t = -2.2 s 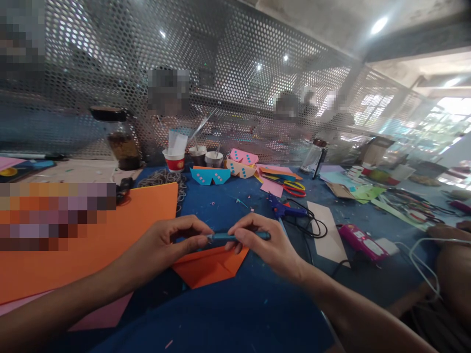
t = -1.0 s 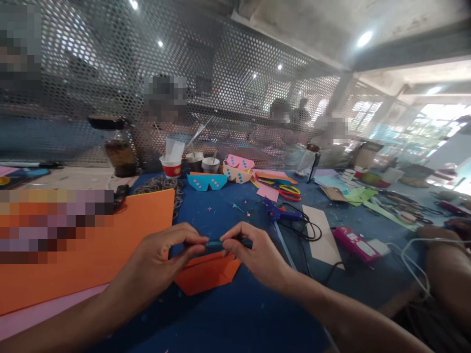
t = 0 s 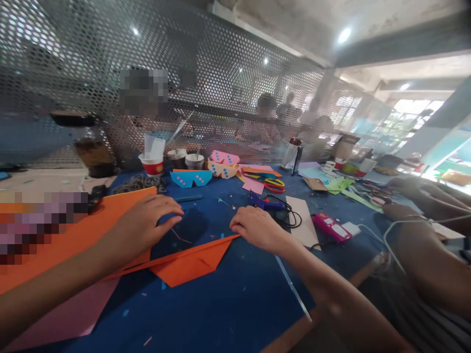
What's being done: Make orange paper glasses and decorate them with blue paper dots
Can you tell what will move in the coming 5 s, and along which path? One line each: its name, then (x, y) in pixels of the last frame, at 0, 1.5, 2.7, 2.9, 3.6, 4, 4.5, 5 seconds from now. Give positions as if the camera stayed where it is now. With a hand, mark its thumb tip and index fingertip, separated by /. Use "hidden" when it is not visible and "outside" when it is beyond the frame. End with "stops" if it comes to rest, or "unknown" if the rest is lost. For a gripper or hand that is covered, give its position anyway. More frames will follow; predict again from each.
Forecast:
orange paper glasses: (191, 263) (194, 257) (197, 252) (200, 253) (190, 225) (193, 230) (196, 233) (198, 237)
left hand: (183, 216)/(182, 215) (180, 243)/(184, 249) (188, 251)/(182, 254) (189, 254)/(188, 255) (188, 227)/(178, 229) (191, 229)/(180, 234) (195, 240)/(184, 240) (198, 250)/(186, 247)
right hand: (234, 225)/(232, 230) (233, 226)/(226, 225) (220, 210)/(222, 213) (220, 209)/(224, 214) (209, 236)/(205, 236) (202, 256)/(197, 258) (203, 255)/(202, 260) (203, 256)/(206, 261)

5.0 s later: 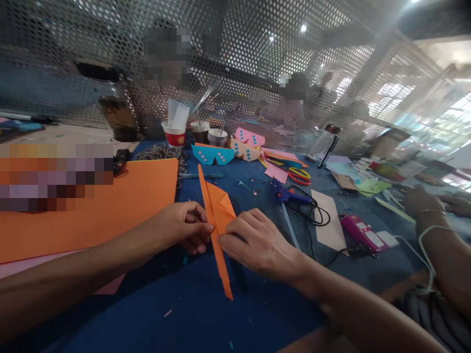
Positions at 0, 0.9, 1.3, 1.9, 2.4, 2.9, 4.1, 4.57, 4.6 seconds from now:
left hand: (220, 233)/(205, 225) (196, 242)/(218, 243) (197, 241)/(216, 244) (198, 241)/(215, 244) (197, 245)/(217, 243) (193, 245)/(216, 246) (192, 246)/(216, 244) stops

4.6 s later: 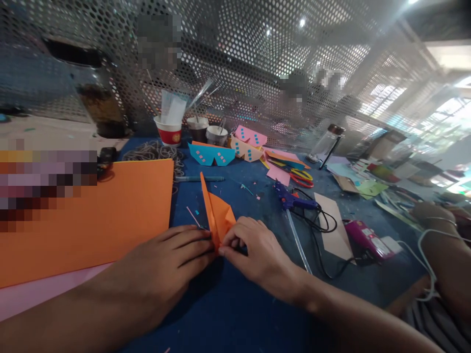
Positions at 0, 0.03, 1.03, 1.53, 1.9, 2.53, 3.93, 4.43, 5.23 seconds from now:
left hand: (190, 264)/(217, 257) (190, 264)/(217, 257) (186, 253)/(216, 242) (184, 253)/(219, 242) (183, 253)/(219, 242) (184, 258)/(221, 242) (183, 254)/(222, 250) (179, 256)/(225, 248) (179, 257)/(224, 245)
right hand: (222, 249)/(227, 250) (222, 248)/(227, 249) (223, 247)/(222, 248) (221, 248)/(222, 251) (220, 248)/(222, 240) (219, 248)/(221, 242) (232, 245)/(227, 237) (240, 245)/(229, 236) (233, 243)/(228, 234)

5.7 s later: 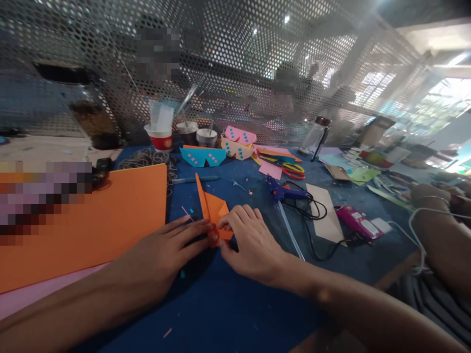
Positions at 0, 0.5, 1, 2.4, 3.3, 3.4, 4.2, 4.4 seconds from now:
orange paper glasses: (216, 218) (216, 217) (216, 217) (215, 204) (202, 230) (201, 231) (208, 233) (207, 233)
left hand: (178, 254)/(217, 240) (173, 257)/(216, 244) (180, 253)/(217, 244) (197, 228)/(200, 210) (177, 208)/(185, 201) (173, 206)/(186, 192) (186, 244)/(209, 234) (190, 246)/(211, 240)
right hand: (226, 238)/(221, 230) (229, 238)/(222, 229) (235, 218)/(227, 212) (229, 215)/(237, 211) (235, 231)/(225, 226) (233, 233)/(222, 229) (233, 236)/(220, 239) (231, 241)/(221, 241)

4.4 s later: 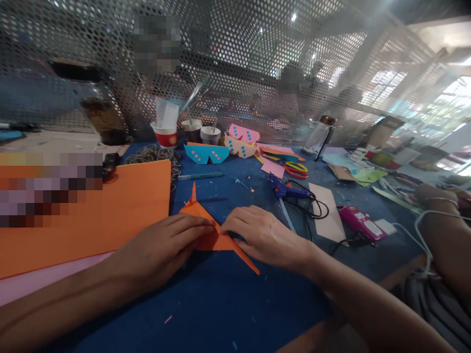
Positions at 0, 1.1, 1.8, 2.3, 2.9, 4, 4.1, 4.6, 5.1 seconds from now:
orange paper glasses: (208, 227) (205, 225) (204, 225) (204, 223) (202, 220) (201, 220) (201, 220) (204, 231) (204, 232)
left hand: (192, 239)/(212, 234) (199, 249)/(219, 245) (201, 251)/(217, 248) (200, 250)/(214, 247) (199, 250)/(219, 236) (199, 250)/(217, 236) (201, 249)/(219, 233) (207, 216)/(218, 223) (211, 214)/(213, 222)
right hand: (232, 236)/(221, 235) (233, 245)/(226, 247) (221, 240)/(230, 238) (220, 236)/(226, 233) (220, 236)/(223, 231) stops

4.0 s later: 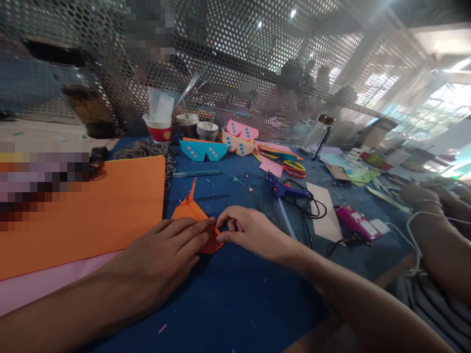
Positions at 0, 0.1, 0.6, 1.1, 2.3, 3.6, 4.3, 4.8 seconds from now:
orange paper glasses: (197, 221) (197, 221) (201, 231) (200, 232) (201, 232) (202, 233) (201, 223) (199, 226)
left hand: (195, 252)/(214, 237) (197, 251)/(216, 234) (204, 216)/(215, 223) (208, 214)/(210, 222) (204, 211)/(209, 220) (203, 216)/(206, 222) (194, 245)/(212, 239) (197, 281)/(219, 251)

